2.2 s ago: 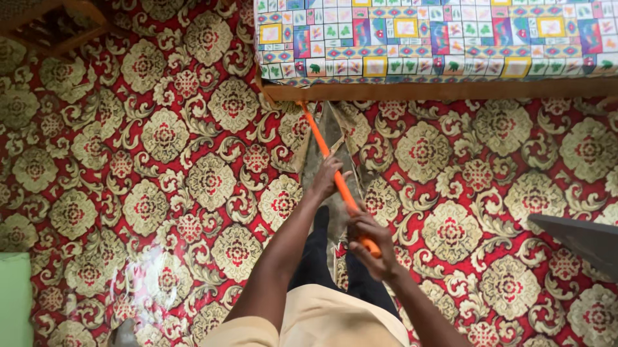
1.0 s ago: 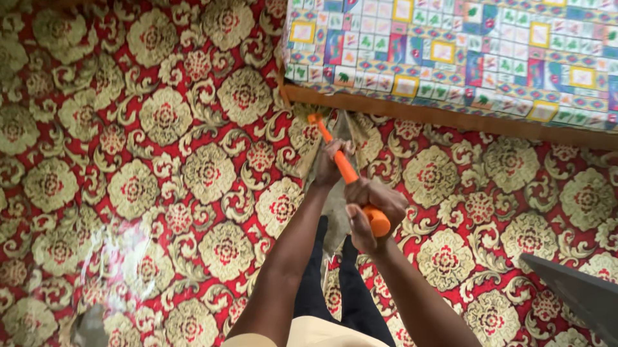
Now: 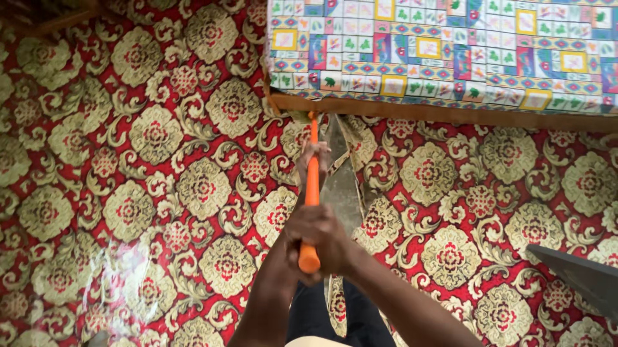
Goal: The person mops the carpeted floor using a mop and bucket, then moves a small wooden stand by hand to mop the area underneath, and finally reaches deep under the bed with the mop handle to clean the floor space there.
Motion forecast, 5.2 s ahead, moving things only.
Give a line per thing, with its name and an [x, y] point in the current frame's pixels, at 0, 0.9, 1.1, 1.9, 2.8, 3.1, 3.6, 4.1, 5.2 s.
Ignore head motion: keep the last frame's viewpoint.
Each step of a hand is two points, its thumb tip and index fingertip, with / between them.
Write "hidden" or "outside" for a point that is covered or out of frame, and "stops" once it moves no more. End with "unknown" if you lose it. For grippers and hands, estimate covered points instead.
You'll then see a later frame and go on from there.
mop with orange handle: [313, 166] [404, 174] [422, 159] [502, 185] [536, 153] [557, 168] [567, 140] outside outside
left hand: [324, 149]/[325, 152] [415, 192]/[405, 196] [430, 180]/[422, 182] [476, 186]/[483, 177] [534, 154]/[526, 153] [526, 176]/[536, 170] [528, 152]/[523, 135] outside outside
right hand: [296, 252]/[301, 250] [478, 287]/[481, 300] [503, 266]/[504, 279] [600, 220]/[577, 217] [599, 174]/[589, 176] outside outside outside outside

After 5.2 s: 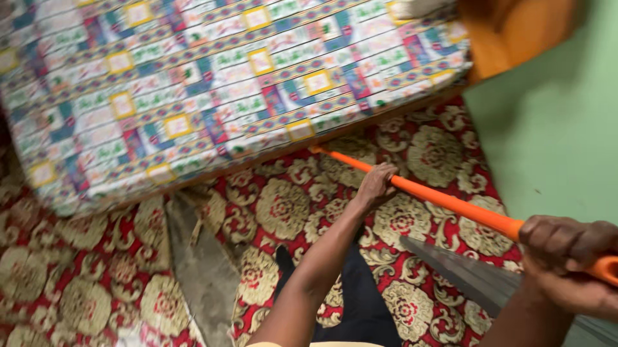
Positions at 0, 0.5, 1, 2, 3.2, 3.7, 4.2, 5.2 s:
mop with orange handle: [396, 180] [277, 222] [416, 201] [530, 178] [549, 227] [509, 240] [483, 224] [479, 226]
left hand: [397, 187]/[393, 178] [292, 209]/[286, 213] [414, 193]/[402, 194] [503, 182]/[495, 179] [508, 211]/[510, 210] [482, 225]/[483, 223] [473, 217]/[475, 217] [477, 224]/[477, 220]
right hand: outside/[573, 262] [393, 297]/[381, 296] outside/[544, 346] outside outside outside/[570, 342] [548, 326]/[528, 314] [526, 322]/[511, 311]

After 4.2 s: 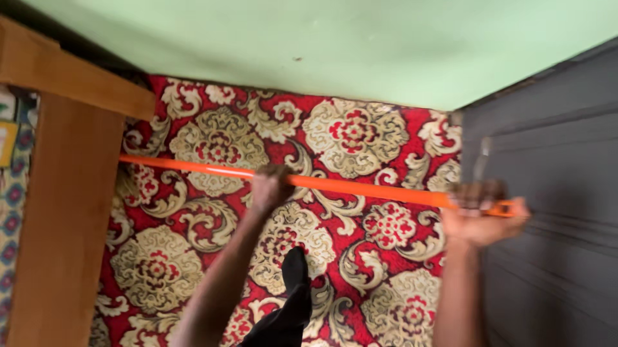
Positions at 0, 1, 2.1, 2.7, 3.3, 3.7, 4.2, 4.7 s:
mop with orange handle: [297, 180] [304, 184] [306, 207] [273, 221] [203, 229] [162, 236] [152, 220] [189, 213]
left hand: [294, 176]/[294, 175] [303, 181]/[295, 179] [305, 200]/[302, 197] [270, 210]/[271, 208] [240, 224]/[226, 213] [250, 252]/[223, 256] [229, 242]/[210, 242] [274, 262]/[265, 262]
right hand: [526, 200]/[486, 212] [501, 217]/[471, 222] [589, 202]/[537, 213] [440, 232]/[419, 231] [354, 270]/[333, 248] [278, 265]/[273, 259] [258, 267]/[253, 260] [282, 272]/[281, 272]

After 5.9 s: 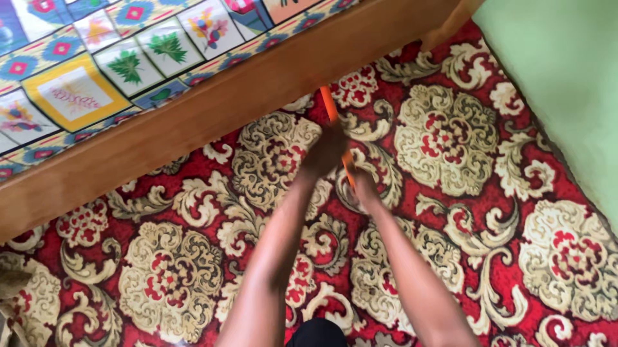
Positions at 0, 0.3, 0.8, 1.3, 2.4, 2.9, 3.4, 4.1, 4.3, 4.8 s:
mop with orange handle: [329, 104] [309, 120] [339, 150] [308, 108] hidden [329, 153] [301, 130] [304, 166] [321, 181] [255, 141]
left hand: [340, 147]/[344, 139] [312, 172]/[325, 153] [391, 279]/[386, 273] [292, 171]/[290, 155] [291, 160]/[278, 143] [289, 165]/[277, 146] [285, 163]/[272, 146] [282, 173]/[271, 151] [272, 178]/[266, 157] [254, 181]/[234, 174]
right hand: [350, 164]/[352, 180] [329, 177]/[332, 189] [386, 284]/[390, 305] [314, 117]/[315, 129] [284, 99]/[288, 87] [386, 266]/[386, 248] [323, 171]/[325, 150] [365, 260]/[367, 242] [372, 252]/[377, 237] [256, 153]/[256, 135]

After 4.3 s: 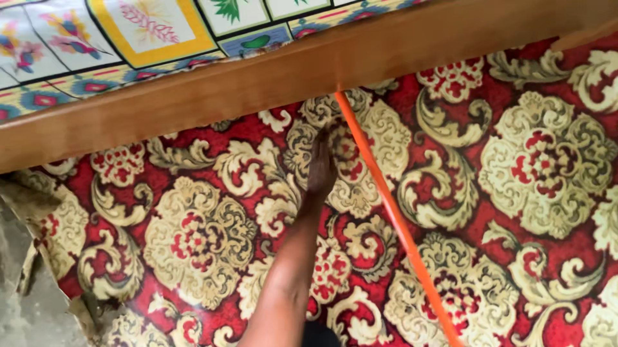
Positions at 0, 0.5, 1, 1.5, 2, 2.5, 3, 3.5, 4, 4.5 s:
mop with orange handle: [373, 169] [317, 109] [325, 133] [289, 112] [292, 155] [271, 137] [272, 136] [272, 136] [273, 136] [264, 168]
left hand: [325, 156]/[326, 132] [305, 155]/[285, 142] [304, 164]/[285, 143] [297, 163]/[285, 141] [329, 293]/[327, 282] [278, 192]/[276, 179] [262, 164]/[246, 150] [263, 166]/[248, 152] [259, 191]/[259, 175] [276, 236]/[274, 223]
right hand: [413, 261]/[420, 245] [315, 124]/[319, 102] [338, 183]/[343, 160] [286, 116]/[290, 107] [330, 303]/[334, 280] [284, 190]/[289, 170] [260, 98]/[265, 88] [259, 90]/[264, 79] [295, 219]/[292, 220] [302, 288]/[303, 269]

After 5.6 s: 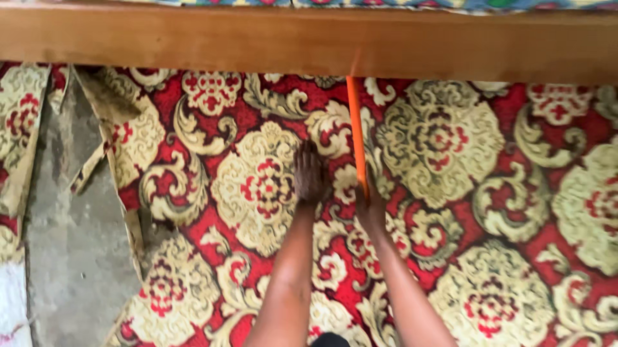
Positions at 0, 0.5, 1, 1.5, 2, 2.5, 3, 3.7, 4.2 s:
mop with orange handle: [355, 116] [382, 135] [403, 172] [436, 188] [450, 218] [423, 198] [499, 257] [438, 208] [324, 156]
left hand: [325, 161]/[312, 144] [406, 191]/[398, 181] [433, 251]/[426, 229] [438, 226]/[452, 212] [439, 199]/[450, 189] [436, 244]/[439, 236] [489, 242]/[494, 235] [413, 182]/[412, 168] [308, 151]/[320, 134]
right hand: [357, 189]/[367, 172] [418, 300]/[424, 270] [441, 330]/[442, 310] [470, 310]/[466, 294] [468, 283]/[469, 263] [450, 289]/[454, 275] [539, 325]/[535, 298] [461, 240]/[461, 216] [339, 179]/[336, 162]

